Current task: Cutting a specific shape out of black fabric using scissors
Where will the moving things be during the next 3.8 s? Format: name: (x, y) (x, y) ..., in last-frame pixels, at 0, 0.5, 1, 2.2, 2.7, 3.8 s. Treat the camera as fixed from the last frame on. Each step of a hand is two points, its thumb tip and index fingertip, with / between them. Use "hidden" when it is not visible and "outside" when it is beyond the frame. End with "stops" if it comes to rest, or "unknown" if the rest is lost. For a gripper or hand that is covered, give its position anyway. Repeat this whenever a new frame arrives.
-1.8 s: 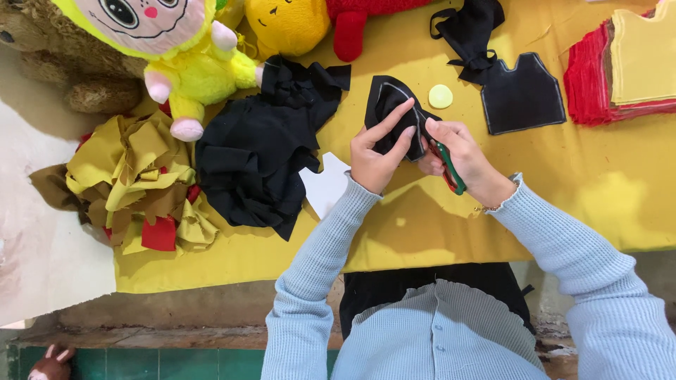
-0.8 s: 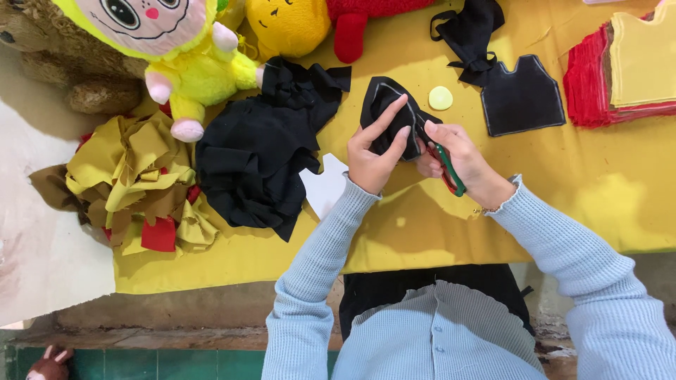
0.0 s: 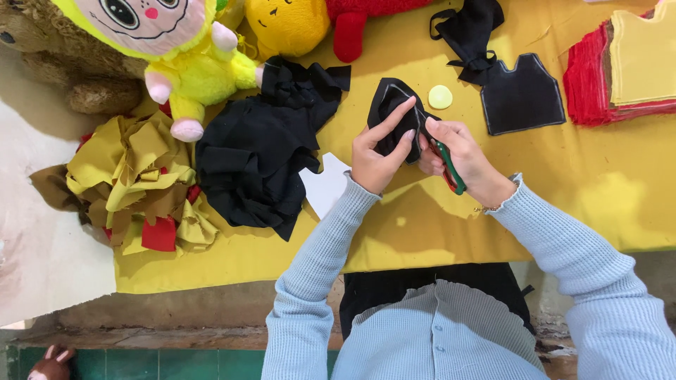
black fabric piece with chalk outline: (396, 115) (393, 116) (396, 119) (395, 120) (399, 124) (402, 129)

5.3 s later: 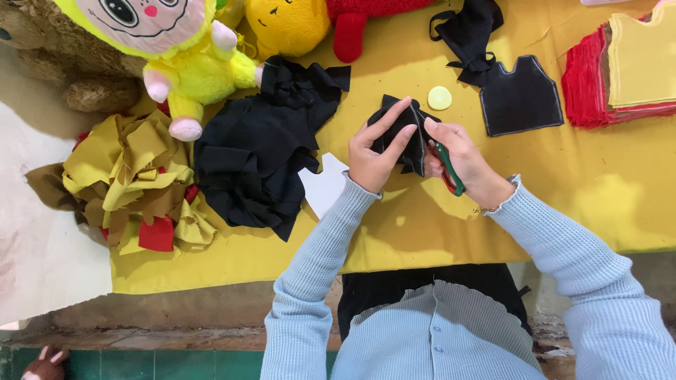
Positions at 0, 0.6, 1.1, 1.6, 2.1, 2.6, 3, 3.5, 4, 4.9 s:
green and red handled scissors: (444, 161) (444, 162) (444, 162) (444, 162) (445, 161) (446, 161) (445, 160) (445, 160) (446, 159) (446, 184)
black fabric piece with chalk outline: (401, 131) (406, 134) (408, 135) (408, 135) (407, 134) (408, 133) (410, 135) (410, 136) (407, 133) (366, 127)
left hand: (412, 132)/(405, 103) (417, 136)/(411, 102) (419, 134)/(411, 100) (416, 131)/(411, 100) (415, 133)/(411, 100) (414, 134)/(411, 100) (416, 137)/(415, 102) (416, 137)/(416, 101) (403, 126)/(360, 79) (358, 110)/(330, 88)
right hand: (426, 121)/(431, 151) (428, 121)/(431, 151) (430, 121)/(430, 148) (427, 122)/(429, 150) (430, 122)/(430, 150) (430, 119)/(431, 148) (430, 116)/(428, 147) (428, 118)/(426, 146) (433, 113)/(427, 139) (414, 173)/(421, 198)

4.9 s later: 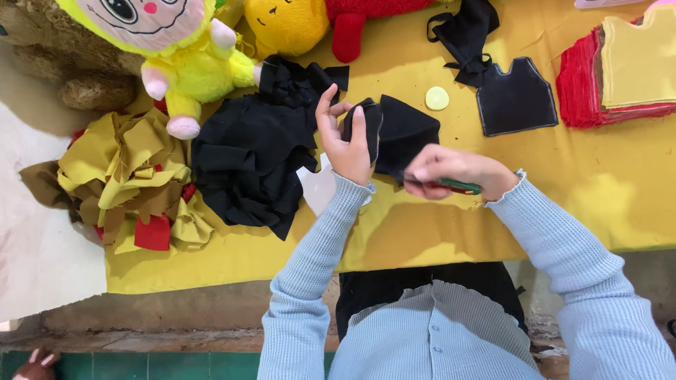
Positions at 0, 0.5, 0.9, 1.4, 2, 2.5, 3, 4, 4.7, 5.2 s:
green and red handled scissors: (444, 184) (438, 159) (446, 151) (452, 149) (450, 143) (454, 138) (459, 159) (444, 153) (440, 156) (437, 154)
black fabric piece with chalk outline: (364, 127) (393, 134) (403, 125) (401, 127) (398, 125) (400, 125) (385, 123) stops
left hand: (357, 109)/(330, 87) (400, 138)/(392, 91) (419, 135)/(400, 119) (387, 122)/(402, 108) (409, 140)/(424, 130) (416, 138)/(425, 124) (392, 122)/(392, 97) (394, 119)/(384, 93) stops
right hand: (412, 172)/(419, 197) (414, 134)/(410, 143) (427, 112)/(422, 129) (427, 108)/(425, 121) (428, 107)/(422, 122) (433, 103)/(428, 114) (421, 145)/(430, 169) (416, 126)/(418, 153) (409, 134)/(414, 158) (411, 129)/(414, 154)

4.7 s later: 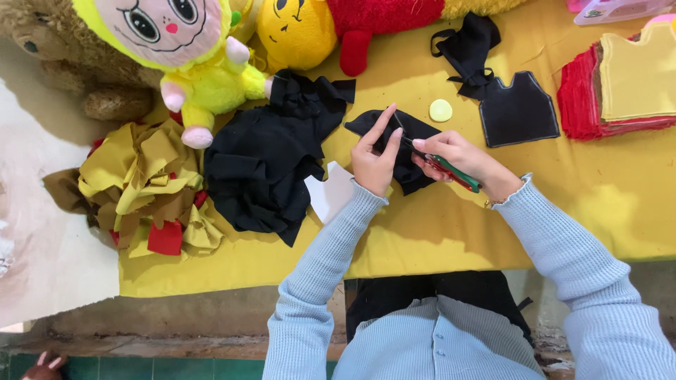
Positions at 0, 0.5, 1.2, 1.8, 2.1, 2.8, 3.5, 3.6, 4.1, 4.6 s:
left hand: (399, 130)/(391, 105) (400, 131)/(390, 106) (408, 138)/(391, 106) (408, 136)/(389, 102) (405, 133)/(386, 100) (412, 139)/(397, 103) (406, 136)/(394, 107) (409, 138)/(397, 107) (415, 139)/(405, 107) (410, 137)/(402, 110)
right hand: (415, 144)/(419, 168) (416, 139)/(419, 163) (419, 134)/(422, 158) (419, 135)/(424, 157) (420, 134)/(422, 159) stops

